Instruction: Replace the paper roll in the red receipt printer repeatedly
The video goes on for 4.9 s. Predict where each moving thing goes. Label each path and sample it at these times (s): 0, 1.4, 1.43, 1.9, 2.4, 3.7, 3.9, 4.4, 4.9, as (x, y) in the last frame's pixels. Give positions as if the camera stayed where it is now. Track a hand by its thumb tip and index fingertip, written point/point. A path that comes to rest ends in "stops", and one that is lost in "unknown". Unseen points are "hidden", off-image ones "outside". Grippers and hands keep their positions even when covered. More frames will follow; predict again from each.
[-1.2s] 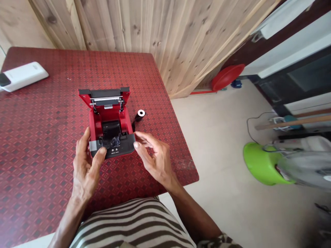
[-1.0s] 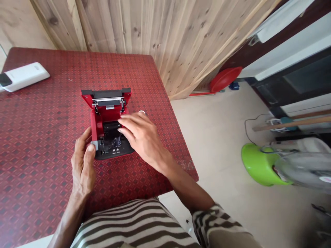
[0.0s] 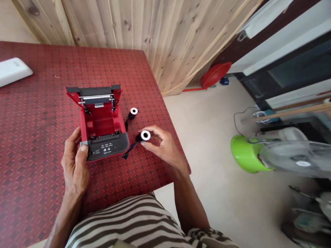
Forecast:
dark paper roll with blue tail: (144, 136) hidden hidden hidden hidden hidden (134, 139) stops
dark paper roll with white core: (133, 113) (103, 128) (103, 129) (103, 129) (101, 128) hidden hidden hidden (102, 128)
right hand: (141, 141)/(140, 134) (103, 125)/(100, 129) (103, 124)/(100, 129) (104, 124)/(100, 128) (103, 139)/(101, 141) (126, 149)/(121, 143) (135, 149)/(129, 144) (136, 144)/(129, 143) (105, 127)/(99, 127)

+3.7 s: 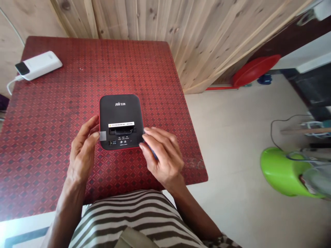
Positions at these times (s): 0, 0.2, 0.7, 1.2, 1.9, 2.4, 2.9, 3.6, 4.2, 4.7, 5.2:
dark paper roll with blue tail: hidden (149, 134) (149, 134) (149, 134) (149, 134) (149, 134) (148, 134) (118, 121) (118, 123) (119, 121) hidden
dark paper roll with white core: hidden hidden hidden (120, 121) (131, 113) (147, 108) stops
left hand: (99, 130)/(100, 116) (102, 134)/(99, 119) (103, 133)/(102, 120) (102, 133)/(101, 120) (101, 134)/(100, 121) (101, 134)/(100, 120) (101, 134)/(100, 119) (102, 135)/(102, 121) (102, 135)/(101, 121) (88, 112)/(89, 101) (100, 113)/(97, 100)
right hand: (141, 143)/(137, 137) (151, 145)/(145, 139) (152, 140)/(145, 138) (122, 119)/(116, 119) (132, 118)/(129, 109) (141, 112)/(144, 106) (147, 139)/(145, 131) (121, 117)/(117, 120) (120, 115)/(118, 120) (122, 135)/(117, 139) (128, 134)/(122, 140)

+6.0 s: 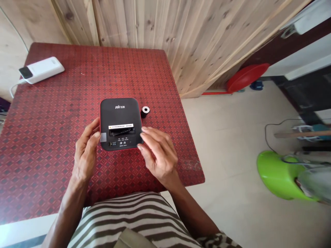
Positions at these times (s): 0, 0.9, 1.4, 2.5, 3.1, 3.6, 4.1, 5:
dark paper roll with blue tail: hidden hidden (120, 122) (155, 128) (148, 142) stops
dark paper roll with white core: (145, 112) (145, 112) (145, 112) (145, 112) (145, 112) (150, 110) (118, 123) (118, 123)
left hand: (100, 132)/(101, 118) (103, 136)/(101, 121) stops
right hand: (140, 144)/(136, 135) (145, 146)/(139, 136) (147, 142)/(142, 133) (152, 135)/(149, 125) (152, 143)/(149, 127) (144, 116)/(145, 109) (125, 124)/(117, 122) (121, 118)/(118, 123)

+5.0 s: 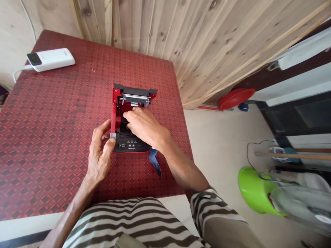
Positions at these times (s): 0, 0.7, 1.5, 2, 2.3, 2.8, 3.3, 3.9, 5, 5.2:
dark paper roll with blue tail: (158, 148) (158, 148) (158, 148) (158, 148) (158, 148) (158, 148) (158, 148) (158, 148) (151, 144) (164, 140)
dark paper roll with white core: (126, 124) (131, 123) hidden hidden hidden (131, 125) (126, 122) (139, 124) (154, 117) (154, 117)
left hand: (113, 137)/(112, 121) (103, 96)/(106, 93) (118, 124)/(117, 110) (115, 128)/(113, 113) (113, 134)/(110, 118) (113, 133)/(110, 119) (113, 135)/(110, 119) stops
right hand: (130, 120)/(125, 124) (133, 134)/(128, 138) (140, 138)/(131, 139) (143, 146)/(136, 141) (159, 145)/(154, 142) (162, 141)/(157, 141) (128, 118)/(124, 120) (138, 125)/(136, 119) (151, 148)/(149, 140) (158, 144)/(158, 135)

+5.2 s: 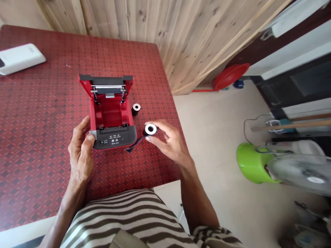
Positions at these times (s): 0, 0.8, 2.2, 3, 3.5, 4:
dark paper roll with blue tail: (149, 130) (110, 117) (111, 120) hidden hidden hidden
left hand: (91, 135)/(88, 117) (93, 134)/(91, 119) (68, 72)/(71, 70) (102, 117)/(94, 103) (104, 120)/(98, 105) (93, 133)/(90, 118)
right hand: (143, 136)/(142, 126) (112, 114)/(109, 118) (112, 128)/(114, 132) (121, 133)/(119, 137) (123, 133)/(116, 137) (140, 141)/(137, 131)

